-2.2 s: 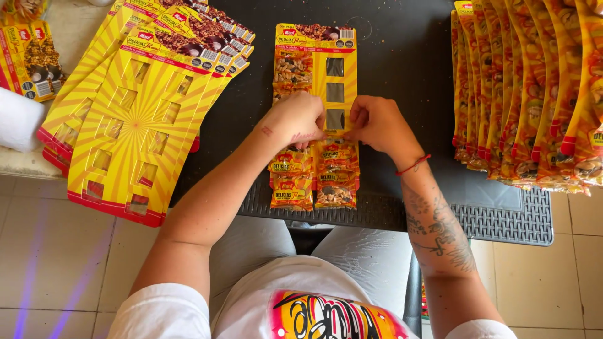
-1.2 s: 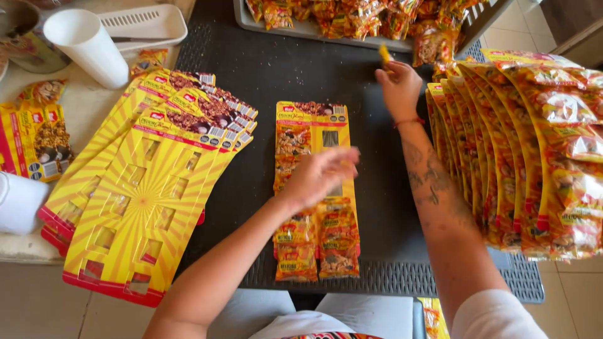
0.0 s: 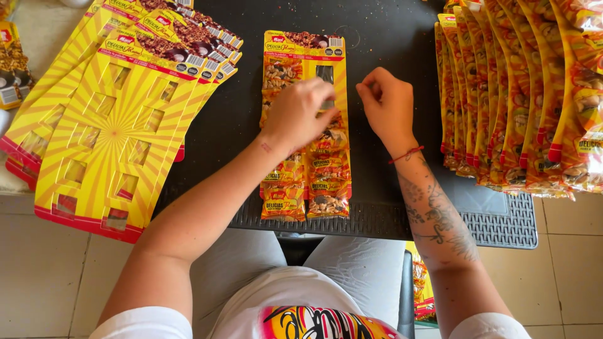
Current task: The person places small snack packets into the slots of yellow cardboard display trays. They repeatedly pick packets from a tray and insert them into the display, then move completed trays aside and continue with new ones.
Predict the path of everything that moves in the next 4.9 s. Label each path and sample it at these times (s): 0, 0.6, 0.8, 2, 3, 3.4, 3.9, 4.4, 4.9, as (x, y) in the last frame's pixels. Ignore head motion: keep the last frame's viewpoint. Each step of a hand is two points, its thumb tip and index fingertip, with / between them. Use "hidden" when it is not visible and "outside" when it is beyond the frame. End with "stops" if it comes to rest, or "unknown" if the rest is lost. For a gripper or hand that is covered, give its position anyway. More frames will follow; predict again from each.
orange snack packet: hidden outside outside (332, 92) (341, 114) (346, 117) (334, 118) (332, 116) (332, 100)
orange snack packet: hidden hidden hidden (392, 25) (392, 25) (392, 25) (392, 25) (389, 13) (327, 20)
left hand: (332, 109)/(334, 104) (354, 165)/(364, 141) (354, 166)/(365, 141) (328, 71)/(328, 86) (344, 96)/(344, 83) (339, 89)/(338, 87) (320, 98)/(320, 96) (346, 113)/(349, 102) (331, 35)/(319, 5)
right hand: (362, 86)/(364, 88) outside outside (370, 68)/(364, 66) (348, 96)/(365, 78) (353, 91)/(368, 78) (340, 98)/(349, 89) (360, 45)/(369, 14) (332, 34)/(324, 12)

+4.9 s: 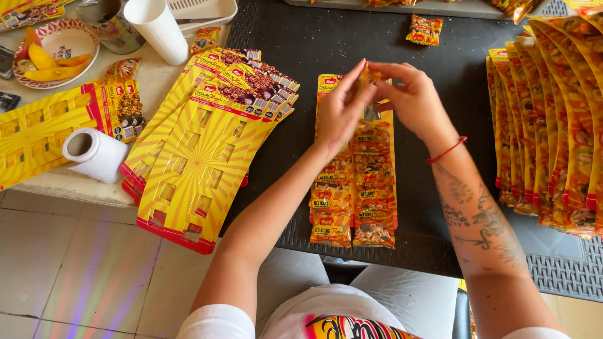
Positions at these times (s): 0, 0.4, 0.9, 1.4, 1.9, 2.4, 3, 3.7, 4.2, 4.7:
yellow slotted display card: (354, 155) (354, 155) (354, 155) (354, 155) (354, 155) (354, 155) (354, 145) (502, 147) outside outside
orange snack packet: (368, 83) (374, 95) (380, 124) (374, 112) (371, 110) (380, 109) (380, 109) (380, 109) hidden hidden
left hand: (373, 87)/(364, 61) (360, 80)/(356, 69) (377, 102)/(368, 76) (353, 99)/(360, 84) (359, 97)/(372, 85) (395, 119)/(363, 117) (324, 75)/(325, 65) (440, 34)/(446, 34) unknown
right hand: (375, 84)/(368, 66) (366, 103)/(395, 100) (376, 104)/(383, 107) (377, 102)/(382, 104) (374, 103)/(366, 104) (393, 94)/(390, 74) (377, 89)/(388, 89) (512, 250)/(548, 216) outside (596, 207)/(602, 201)

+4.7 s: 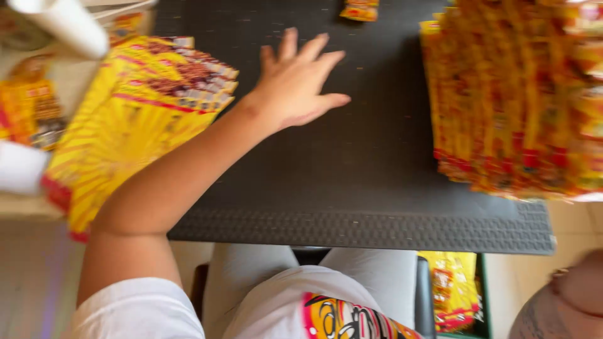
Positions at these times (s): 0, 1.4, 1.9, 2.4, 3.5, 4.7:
yellow slotted display card: (132, 155) outside (107, 140) (286, 21) (297, 111) (297, 111)
orange snack packet: (360, 9) (360, 9) (360, 9) (360, 9) (308, 123) (297, 200)
left hand: (345, 93)/(339, 47) outside (138, 251)/(133, 219) (317, 108)/(318, 91) (308, 117)/(308, 105) (293, 179)/(292, 180)
right hand: (506, 172)/(512, 166) (217, 127)/(218, 93) (230, 205)/(230, 123) (338, 82)/(331, 85) (309, 98)/(311, 83) (309, 181)/(323, 158)

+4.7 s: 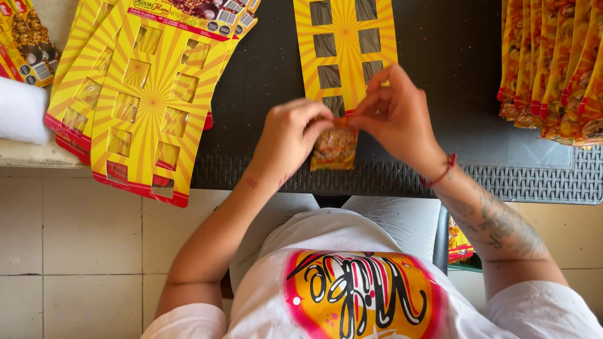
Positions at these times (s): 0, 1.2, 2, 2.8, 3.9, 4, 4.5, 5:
orange snack packet: (334, 145) (338, 129) (336, 151) stops
orange snack packet: hidden hidden outside (396, 12) (380, 49) (391, 33) (358, 94) (331, 108)
left hand: (331, 121)/(331, 122) (363, 169)/(358, 112) (363, 149)/(365, 93) (373, 55)/(368, 22) (370, 61)/(362, 29) (363, 52)/(353, 34) (354, 86)/(351, 77) (307, 85)/(306, 85)
right hand: (347, 124)/(368, 96) outside outside (398, 25)/(423, 12) (367, 63)/(390, 33) (377, 54)/(407, 23) (357, 77)/(361, 72) (342, 77)/(348, 71)

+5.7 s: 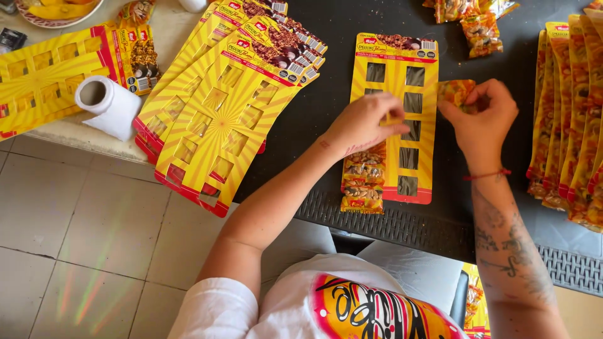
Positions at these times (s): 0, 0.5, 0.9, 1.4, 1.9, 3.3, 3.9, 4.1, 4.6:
orange snack packet: (458, 94) (422, 98) (413, 102) (377, 147) (369, 139) stops
orange snack packet: (482, 35) (482, 35) (482, 35) (482, 35) (482, 35) (393, 62) (404, 99) (394, 97) (379, 103)
left hand: (410, 135)/(399, 120) (400, 95)/(396, 98) (396, 88)/(399, 86) (379, 127)/(379, 123) (374, 116)/(369, 108) (357, 57)/(371, 65) (392, 90)/(387, 80) (379, 78)/(370, 67) (388, 87)/(385, 72)
right hand: (446, 104)/(470, 103) (442, 99)/(439, 96) (424, 114)/(432, 103) (392, 130)/(394, 126) (412, 85)/(421, 79) (411, 55)/(416, 53) (387, 80)/(396, 74) (394, 74)/(402, 77) (400, 57)/(411, 50)

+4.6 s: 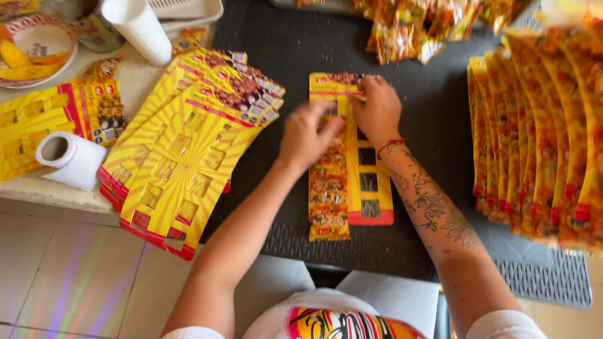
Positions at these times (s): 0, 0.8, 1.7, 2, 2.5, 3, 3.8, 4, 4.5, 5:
orange snack packet: hidden (324, 96) (319, 113) (327, 99) (327, 121) (328, 118) (325, 111) stops
orange snack packet: hidden hidden hidden hidden hidden hidden (430, 91) (390, 123) (377, 145) (379, 196)
left hand: (341, 123)/(337, 110) (335, 110)/(323, 83) (314, 98)/(311, 86) (304, 101)/(313, 93) (308, 102)/(303, 89) (339, 125)/(328, 89) (364, 131)/(351, 89) (365, 134)/(357, 112) (365, 138)/(361, 133) (386, 184)/(379, 177)
right hand: (352, 96)/(361, 89) (338, 90)/(331, 76) (325, 93)/(331, 93) (347, 108)/(350, 90) (334, 100)/(335, 94) (350, 89)/(351, 84) (419, 97)/(444, 84) (391, 131)/(414, 109) (394, 135)/(401, 131) (391, 179)/(391, 158)

